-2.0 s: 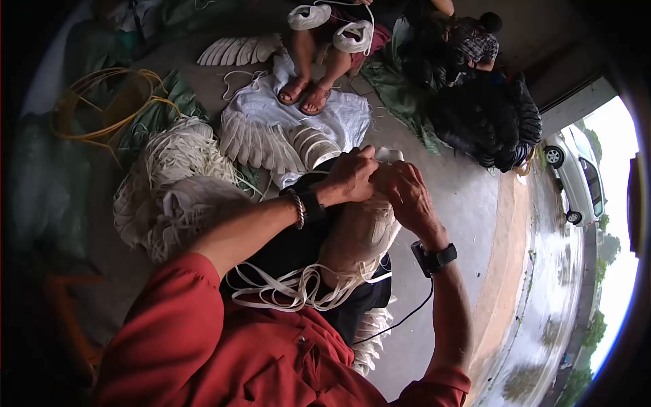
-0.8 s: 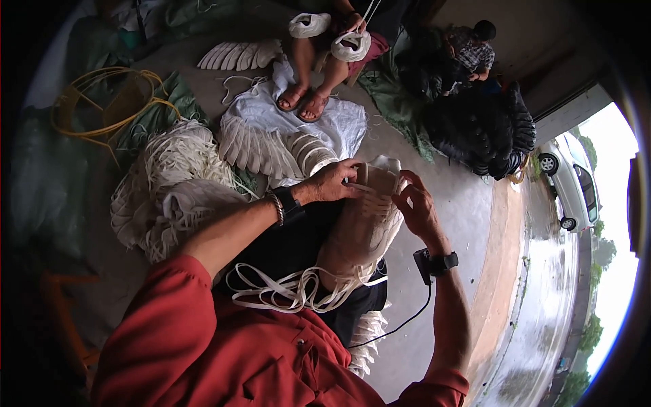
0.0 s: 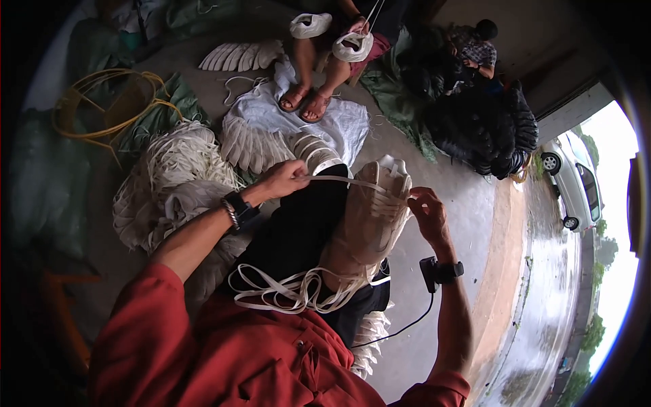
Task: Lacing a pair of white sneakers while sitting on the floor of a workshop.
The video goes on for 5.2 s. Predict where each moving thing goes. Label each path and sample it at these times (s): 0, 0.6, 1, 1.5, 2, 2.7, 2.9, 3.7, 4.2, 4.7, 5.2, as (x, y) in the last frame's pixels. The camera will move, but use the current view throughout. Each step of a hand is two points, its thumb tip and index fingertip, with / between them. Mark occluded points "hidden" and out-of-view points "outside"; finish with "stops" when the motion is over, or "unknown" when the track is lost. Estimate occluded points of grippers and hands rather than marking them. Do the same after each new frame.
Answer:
flat white shoelace: (378, 191) (387, 192) (389, 192) (380, 192) (379, 188) (380, 198) (380, 200) (387, 206) (376, 200) (374, 202) (385, 190)
left hand: (307, 181)/(304, 177) (368, 185)/(379, 173) (374, 182)/(381, 167) (363, 187)/(357, 205) (356, 165)/(364, 162) (202, 146)/(199, 149) (175, 159)/(173, 162) (360, 187)/(356, 192) (360, 188)/(357, 186) (357, 187)/(354, 185) (357, 190)/(365, 177)
right hand: (411, 200)/(414, 204) (412, 183)/(411, 181) (425, 204)/(422, 200) (422, 219)/(425, 210) (401, 228)/(400, 226) (470, 217)/(467, 214) (503, 240)/(501, 242) (498, 286)/(495, 283) (386, 182)/(384, 173) (370, 189)/(368, 179) (426, 173)/(428, 171)

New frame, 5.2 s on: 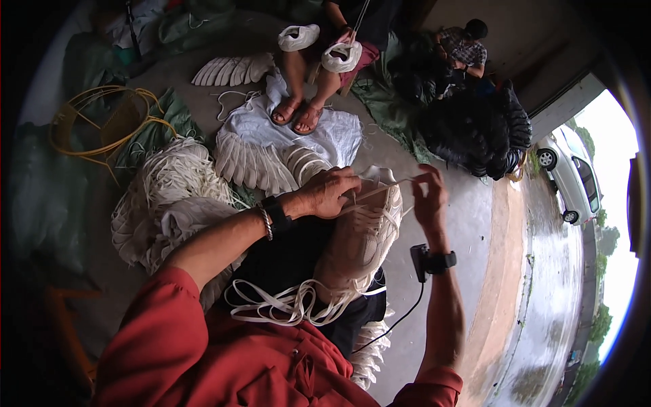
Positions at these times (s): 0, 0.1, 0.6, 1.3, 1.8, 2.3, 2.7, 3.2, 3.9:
flat white shoelace: (374, 201) (378, 202) (368, 214) (377, 208) (380, 207) (373, 206) (339, 194) (377, 195) (367, 209)
left hand: (347, 202)/(354, 189) (355, 202)/(363, 186) (394, 279)/(389, 281) (382, 204)/(385, 203) (385, 204)/(389, 208) (355, 182)/(354, 182) (288, 166)/(290, 172) (300, 157)/(310, 161) (364, 179)/(359, 172)
right hand: (415, 181)/(417, 179) (424, 192)/(425, 187) (397, 216)/(393, 217) (393, 212)/(398, 218) (396, 206)/(391, 198) (395, 211)/(392, 205) (360, 206)/(360, 194) (425, 179)/(413, 183) (390, 197)/(387, 192)

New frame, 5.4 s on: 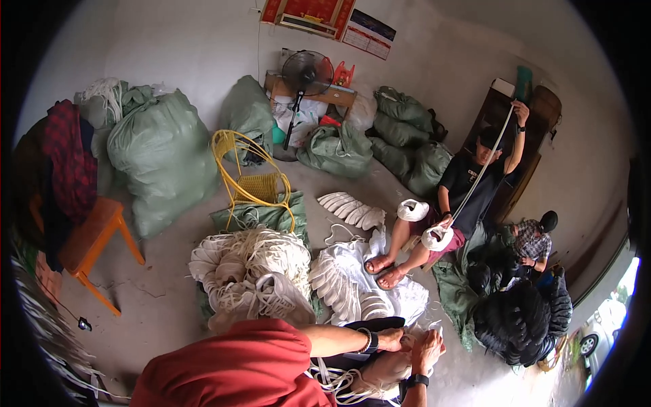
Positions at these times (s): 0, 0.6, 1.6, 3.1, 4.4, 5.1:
flat white shoelace: (410, 340) (412, 341) (427, 342) (421, 341) stops
left hand: (409, 349)/(396, 337) (408, 350)/(392, 345) (414, 336)/(413, 334) (404, 332)/(403, 329) (391, 314)/(389, 313) (328, 258)/(326, 249)
right hand: (427, 334)/(428, 334) (432, 334)/(431, 336) (477, 343)/(475, 343) (468, 358)/(468, 359) (429, 349)/(433, 344) (530, 400)/(534, 393)

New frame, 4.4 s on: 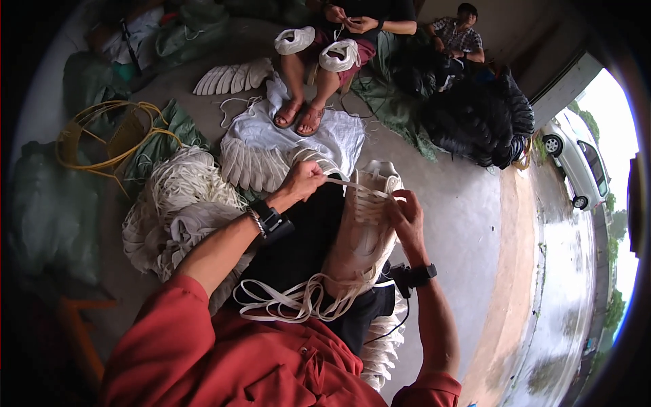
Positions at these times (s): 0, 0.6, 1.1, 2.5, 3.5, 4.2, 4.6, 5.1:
flat white shoelace: (370, 195) (372, 197) (372, 198) (349, 193) (363, 203) (361, 190) (369, 192) (383, 204)
left hand: (322, 176)/(318, 177) (214, 154)/(207, 145) (346, 179)/(352, 197) (217, 179)/(219, 178) (350, 189)/(351, 188) (352, 188)/(356, 181) (351, 189)/(362, 178) (385, 190)/(385, 191)
right hand: (394, 203)/(395, 193) (543, 240)/(543, 229) (582, 249)/(588, 234) (370, 182)/(368, 176) (366, 189)/(365, 184) (364, 190)/(363, 185) (387, 181)/(384, 173) (404, 198)/(402, 198)

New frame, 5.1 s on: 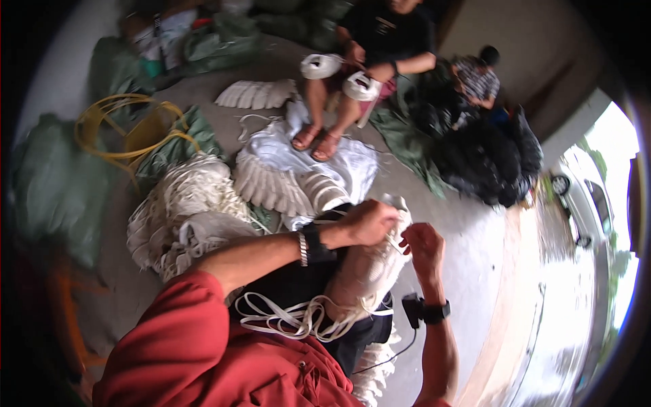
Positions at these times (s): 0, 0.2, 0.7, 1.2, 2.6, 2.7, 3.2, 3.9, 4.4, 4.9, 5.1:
flat white shoelace: (390, 236) (395, 233) (388, 233) (390, 233) (378, 224) (358, 216) (379, 223) (377, 221) (380, 225) stops
left hand: (393, 223)/(393, 224) (394, 255)/(392, 257) (385, 223)/(387, 221) (395, 223)/(395, 230) (318, 191)/(314, 196) (327, 184)/(323, 189) (335, 177)/(341, 181) (330, 187)/(331, 182) (313, 170)/(316, 166) (353, 194)/(354, 196) (364, 212)/(364, 214)
right hand: (410, 232)/(408, 232) (409, 235)/(406, 236) (400, 233)/(397, 239) (405, 228)/(405, 222) (398, 211)/(395, 205) (372, 216)/(370, 203) (421, 201)/(411, 204) (462, 210)/(458, 208) (493, 226)/(489, 224) (456, 222)/(451, 219) (418, 210)/(418, 207)

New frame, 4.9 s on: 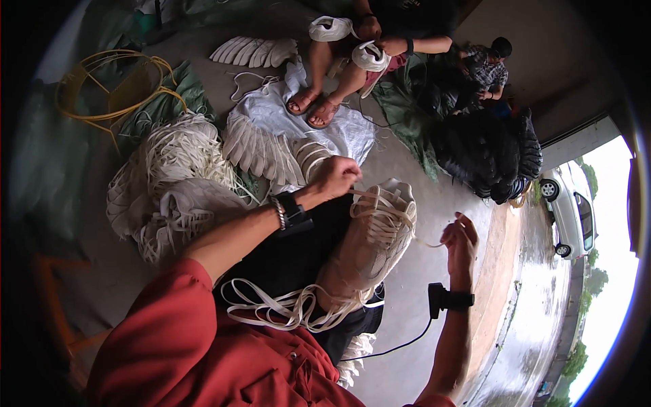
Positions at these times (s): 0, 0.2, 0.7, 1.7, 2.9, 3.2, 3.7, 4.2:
flat white shoelace: (384, 212) (384, 214) (374, 217) (377, 226) (384, 223) stops
left hand: (356, 174)/(357, 177) (366, 196)/(366, 197) (362, 201)/(362, 205) (367, 194)/(375, 183) (394, 206)/(399, 206) (394, 207)/(402, 205) (395, 204)/(398, 204) (396, 201)/(399, 199)
right hand: (461, 221)/(455, 217) (425, 203)/(425, 199) (384, 197)/(384, 192) (377, 199)/(377, 198) (409, 221)/(407, 224) (410, 217)/(412, 220) (409, 212)/(407, 198) (409, 213)/(405, 204)

